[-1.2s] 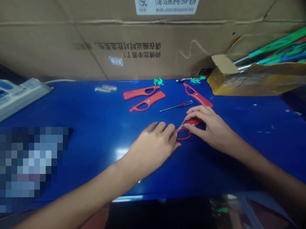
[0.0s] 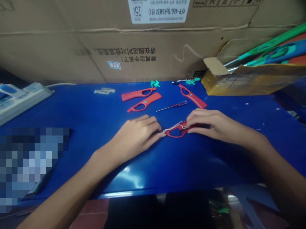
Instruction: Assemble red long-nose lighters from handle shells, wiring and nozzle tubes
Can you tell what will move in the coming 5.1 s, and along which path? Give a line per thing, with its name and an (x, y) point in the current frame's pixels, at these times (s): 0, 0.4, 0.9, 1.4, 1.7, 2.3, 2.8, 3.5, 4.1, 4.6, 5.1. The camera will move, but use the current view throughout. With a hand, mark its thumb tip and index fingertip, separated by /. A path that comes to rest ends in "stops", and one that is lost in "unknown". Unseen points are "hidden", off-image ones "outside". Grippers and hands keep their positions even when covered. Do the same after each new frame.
red lighter shell with wiring and nozzle tube: (175, 131) (172, 130) (172, 128) (172, 125) (172, 122) (169, 121) stops
clear plastic gas tank: (109, 90) (109, 90) (109, 90) (109, 90) (109, 90) (109, 90) (109, 90) hidden hidden (143, 93) (163, 99)
left hand: (165, 135)/(159, 133) (161, 132)/(160, 131) (161, 129)/(161, 125) (161, 128)/(159, 128) (159, 124)/(158, 125) (156, 123)/(155, 124) (141, 94)/(133, 80) (117, 92)/(117, 92) (117, 97)/(114, 96) (149, 96)/(143, 93) (165, 104)/(169, 96)
right hand: (190, 131)/(186, 131) (186, 132)/(183, 131) (186, 131)/(182, 130) (185, 128)/(181, 127) (188, 124)/(188, 119) (202, 102)/(201, 107) (229, 84)/(226, 89) (235, 88)/(232, 90) (246, 105)/(249, 106) (227, 101)/(229, 103) (177, 109)/(177, 109)

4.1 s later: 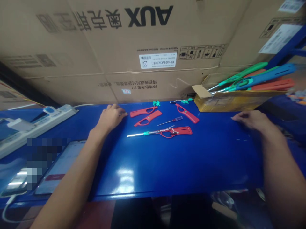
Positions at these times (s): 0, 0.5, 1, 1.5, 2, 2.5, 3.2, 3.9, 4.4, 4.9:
clear plastic gas tank: hidden (148, 111) (162, 116) (148, 109) (151, 112) (157, 116) (158, 117) (165, 125) stops
left hand: (127, 114)/(124, 113) (152, 113)/(148, 111) (164, 119)/(167, 113) (153, 111)/(152, 104) (156, 114)/(156, 107) (162, 119)/(163, 110) (162, 120)/(164, 111) (167, 126)/(170, 124) (166, 124)/(167, 123) (166, 124)/(168, 123)
right hand: (234, 119)/(235, 120) (215, 117)/(217, 118) (173, 123)/(173, 123) (170, 131)/(167, 131) (163, 135)/(163, 135) (172, 127)/(172, 129) (173, 147)/(172, 146) (176, 121)/(177, 123) (173, 122)/(173, 121) (172, 123)/(173, 122)

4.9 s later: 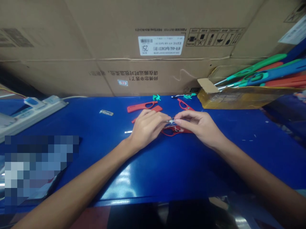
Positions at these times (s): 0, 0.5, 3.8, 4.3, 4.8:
clear plastic gas tank: (167, 122) (168, 123) (192, 104) (202, 103) (193, 113)
left hand: (168, 122)/(170, 121) (169, 124)/(170, 122) (164, 143)/(166, 137) (175, 123)/(172, 123) (176, 126)/(175, 126)
right hand: (176, 122)/(176, 121) (176, 123)/(176, 122) (199, 102)/(207, 86) (204, 97)/(214, 82) (189, 117)/(187, 113)

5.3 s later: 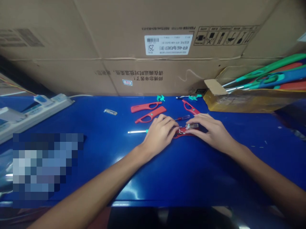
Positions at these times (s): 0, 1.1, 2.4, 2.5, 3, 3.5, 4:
clear plastic gas tank: (193, 126) (189, 128) (188, 128) stops
right hand: (188, 131)/(188, 125) (185, 132)/(184, 128) (184, 132)/(183, 128) (184, 132)/(183, 128) (185, 132)/(183, 128) (184, 134)/(181, 130) (184, 134)/(181, 130)

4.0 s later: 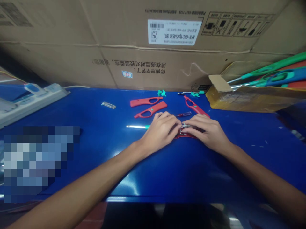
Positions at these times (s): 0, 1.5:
left hand: (182, 126)/(180, 129) (175, 142)/(177, 130)

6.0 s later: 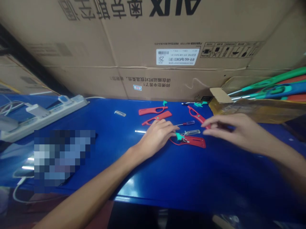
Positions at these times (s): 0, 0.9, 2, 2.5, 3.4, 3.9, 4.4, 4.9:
left hand: (177, 134)/(179, 132) (175, 137)/(173, 138) (176, 139)/(175, 138) (175, 135)/(174, 136) (175, 133)/(173, 134) (177, 135)/(177, 135) (178, 139)/(179, 139) (174, 138)/(174, 136)
right hand: (206, 133)/(204, 129) (188, 145)/(186, 142) (186, 146)/(185, 142) (185, 146)/(186, 142) (184, 144)/(185, 142) (185, 145)/(186, 138) (188, 145)/(178, 138) (188, 145)/(177, 138)

